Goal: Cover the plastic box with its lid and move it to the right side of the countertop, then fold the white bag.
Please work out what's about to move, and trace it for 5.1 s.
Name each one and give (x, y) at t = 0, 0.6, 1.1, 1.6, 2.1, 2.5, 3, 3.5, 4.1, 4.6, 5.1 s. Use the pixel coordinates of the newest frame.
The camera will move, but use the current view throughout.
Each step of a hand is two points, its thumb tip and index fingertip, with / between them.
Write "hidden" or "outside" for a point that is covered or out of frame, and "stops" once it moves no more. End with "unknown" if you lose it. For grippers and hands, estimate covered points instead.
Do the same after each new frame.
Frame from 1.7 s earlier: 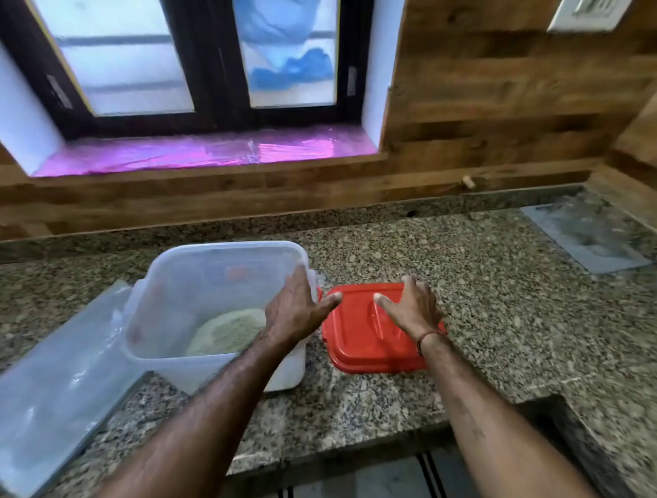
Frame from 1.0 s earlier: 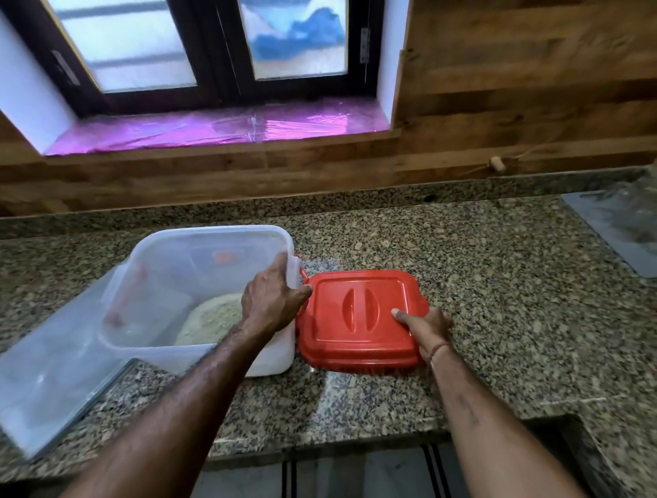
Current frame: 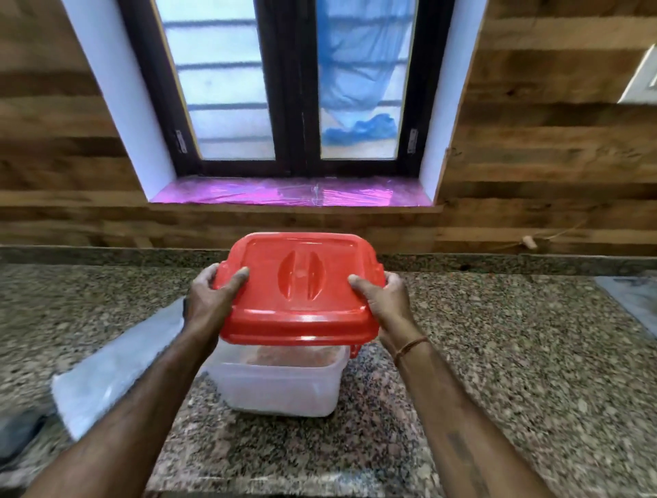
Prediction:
red plastic lid: (301, 283) (273, 314) (276, 315) (271, 316) (277, 314) (301, 248) (308, 233) stops
translucent plastic box with flour: (282, 378) (282, 378) (282, 378) (282, 378) (281, 389) (302, 309) (309, 290) (310, 280) stops
white plastic bag: (118, 368) (118, 368) (118, 368) (118, 368) (118, 368) (118, 368) (118, 368) (118, 368) (118, 368) (144, 370) (135, 373)
left hand: (249, 264)/(228, 265) (220, 297)/(204, 292) (221, 296)/(205, 311) (216, 297)/(206, 296) (225, 299)/(216, 313) (266, 239)/(256, 246) (273, 225)/(264, 228) (253, 241)/(229, 242) (123, 353)/(97, 336) (122, 349)/(107, 351) (101, 364)/(109, 361)
right hand: (350, 275)/(367, 274) (328, 303)/(341, 308) (313, 312)/(341, 323) (332, 303)/(348, 301) (327, 308)/(341, 317) (342, 243)/(351, 252) (345, 227)/(355, 232) (338, 229)/(367, 224) (168, 385)/(197, 382) (184, 372)/(191, 370) (166, 384)/(172, 385)

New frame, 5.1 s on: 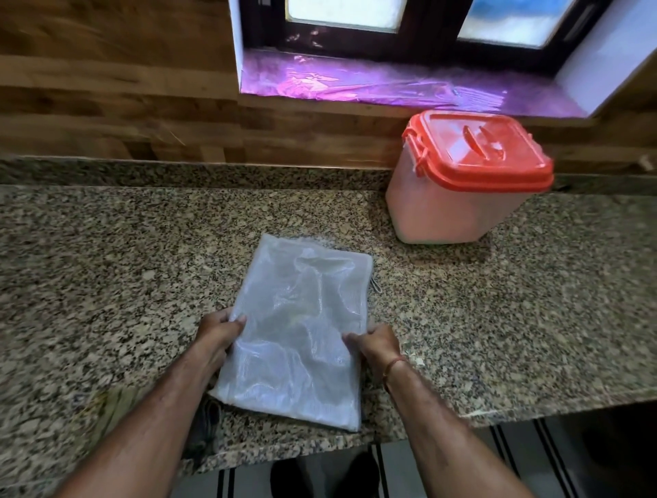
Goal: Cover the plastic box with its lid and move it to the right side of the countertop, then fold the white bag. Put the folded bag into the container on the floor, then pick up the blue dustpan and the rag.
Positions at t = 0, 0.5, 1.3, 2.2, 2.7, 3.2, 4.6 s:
white plastic bag: (300, 329) (315, 318) (323, 317) (348, 328) (355, 313) (335, 316) outside
left hand: (245, 320)/(247, 315) (260, 296)/(254, 307) (267, 356)/(262, 366) (314, 332)/(290, 337) (327, 301)/(316, 323) (299, 344)/(297, 352) outside
right hand: (344, 337)/(351, 337) (368, 305)/(365, 306) (383, 317)/(391, 328) (375, 322)/(367, 327) (382, 294)/(381, 307) (370, 308)/(381, 316) outside

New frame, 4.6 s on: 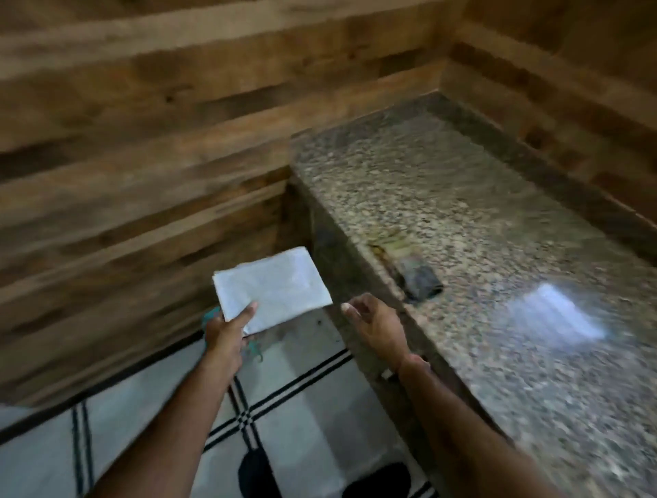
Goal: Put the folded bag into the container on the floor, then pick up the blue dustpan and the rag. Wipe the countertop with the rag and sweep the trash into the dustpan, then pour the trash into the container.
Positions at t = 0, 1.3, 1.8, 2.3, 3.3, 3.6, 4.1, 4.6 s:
white plastic bag: (272, 289) (204, 339) (233, 329) (245, 324) stops
blue dustpan: (214, 316) (257, 322) (306, 330) (288, 337) (448, 329) (507, 350) (522, 368) (530, 389)
gray and olive rag: (406, 265) (406, 265) (406, 265) (406, 265) (406, 265) (406, 265) (410, 280) (429, 218)
left hand: (259, 304)/(250, 297) (195, 343)/(190, 347) (231, 331)/(226, 334) (236, 316)/(228, 316) (334, 264)/(326, 249) (382, 267)/(378, 249) (408, 274)/(418, 260) (436, 238)/(433, 228)
right hand: (343, 304)/(349, 310) (244, 346)/(245, 349) (286, 355)/(286, 357) (272, 350)/(274, 358) (408, 367)/(391, 381) (472, 369)/(450, 380) (480, 357)/(463, 360) (481, 370)/(465, 374)

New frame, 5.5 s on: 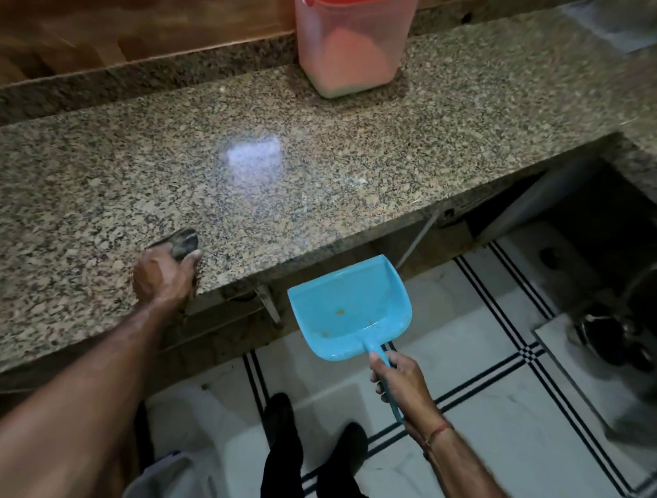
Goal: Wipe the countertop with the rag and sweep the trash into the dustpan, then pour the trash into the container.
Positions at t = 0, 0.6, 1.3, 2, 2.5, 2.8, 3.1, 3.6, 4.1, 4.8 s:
blue dustpan: (351, 308) (314, 315) (348, 285) (369, 270) (397, 259) (396, 255) (410, 247) (406, 246) (403, 243) (419, 250)
gray and olive rag: (177, 249) (237, 228) (246, 218) (221, 193) (265, 175) (343, 175) (265, 164) (327, 123) (313, 126) (363, 109)
left hand: (200, 250)/(186, 259) (245, 229)/(240, 218) (251, 191)/(246, 189) (240, 191)/(230, 190) (281, 175)/(277, 167) (356, 162)/(350, 157) (281, 152)/(271, 153) (344, 122)/(344, 117) (327, 131)/(333, 123) (379, 115)/(384, 111)
right hand: (369, 353)/(374, 371) (331, 351)/(339, 371) (358, 322)/(358, 336) (386, 299)/(382, 307) (417, 285)/(418, 298) (414, 279)/(411, 288) (425, 276)/(425, 283) (415, 269)/(410, 273) (413, 266)/(415, 270) (431, 278)/(428, 288)

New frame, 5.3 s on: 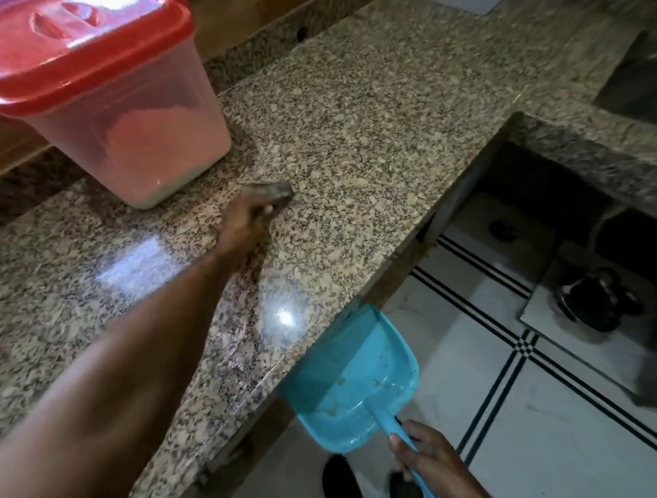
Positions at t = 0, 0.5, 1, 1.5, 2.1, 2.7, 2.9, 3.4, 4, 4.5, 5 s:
blue dustpan: (351, 380) (360, 382) (354, 399) (334, 408) (352, 404) (357, 386) (363, 390) (365, 382) (352, 401) (345, 414) (353, 424)
gray and olive rag: (265, 195) (323, 281) (184, 301) (101, 389) (172, 369) (280, 289) (181, 324) (314, 293) (305, 311) (281, 335) (326, 297)
left hand: (285, 198)/(293, 192) (318, 293)/(326, 293) (202, 314)/(213, 297) (114, 401)/(116, 377) (177, 390)/(176, 364) (284, 297)/(274, 291) (189, 338)/(178, 330) (317, 311)/(310, 305) (299, 317)/(310, 327) (262, 339)/(265, 327) (328, 309)/(327, 303)
right hand: (387, 436)/(392, 451) (393, 445)/(393, 450) (391, 463)/(389, 471) (383, 459)/(382, 470) (404, 451)/(402, 459) (399, 422)/(404, 435) (420, 408)/(419, 417) (408, 402)/(413, 412) (394, 428)/(398, 441) (391, 446)/(392, 460) (399, 458)/(399, 468)

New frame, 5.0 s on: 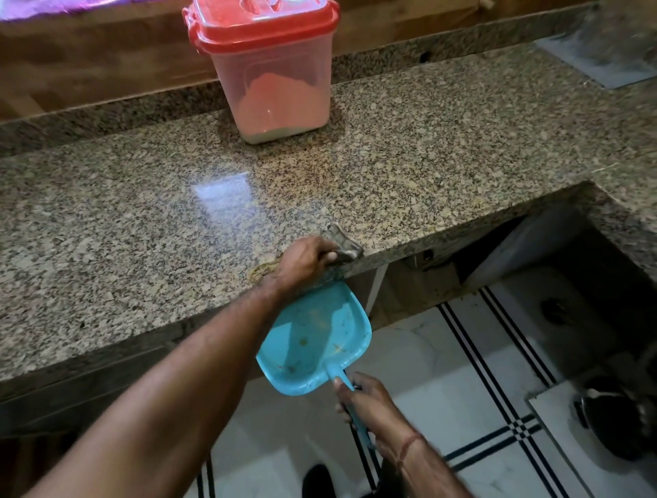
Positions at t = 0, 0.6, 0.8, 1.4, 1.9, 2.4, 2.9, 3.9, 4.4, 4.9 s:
blue dustpan: (314, 339) (320, 335) (313, 331) (306, 352) (205, 438) outside outside outside outside outside
gray and olive rag: (339, 247) (324, 275) (301, 251) (296, 314) (137, 457) outside outside outside outside outside
left hand: (336, 254)/(338, 253) (318, 288)/(320, 288) (294, 248)/(295, 247) (294, 318)/(295, 316) (105, 439)/(116, 442) outside outside outside outside outside
right hand: (334, 378)/(331, 383) (336, 375)/(336, 384) (335, 371)/(334, 383) (325, 389)/(325, 400) (245, 464)/(256, 475) outside outside outside outside outside

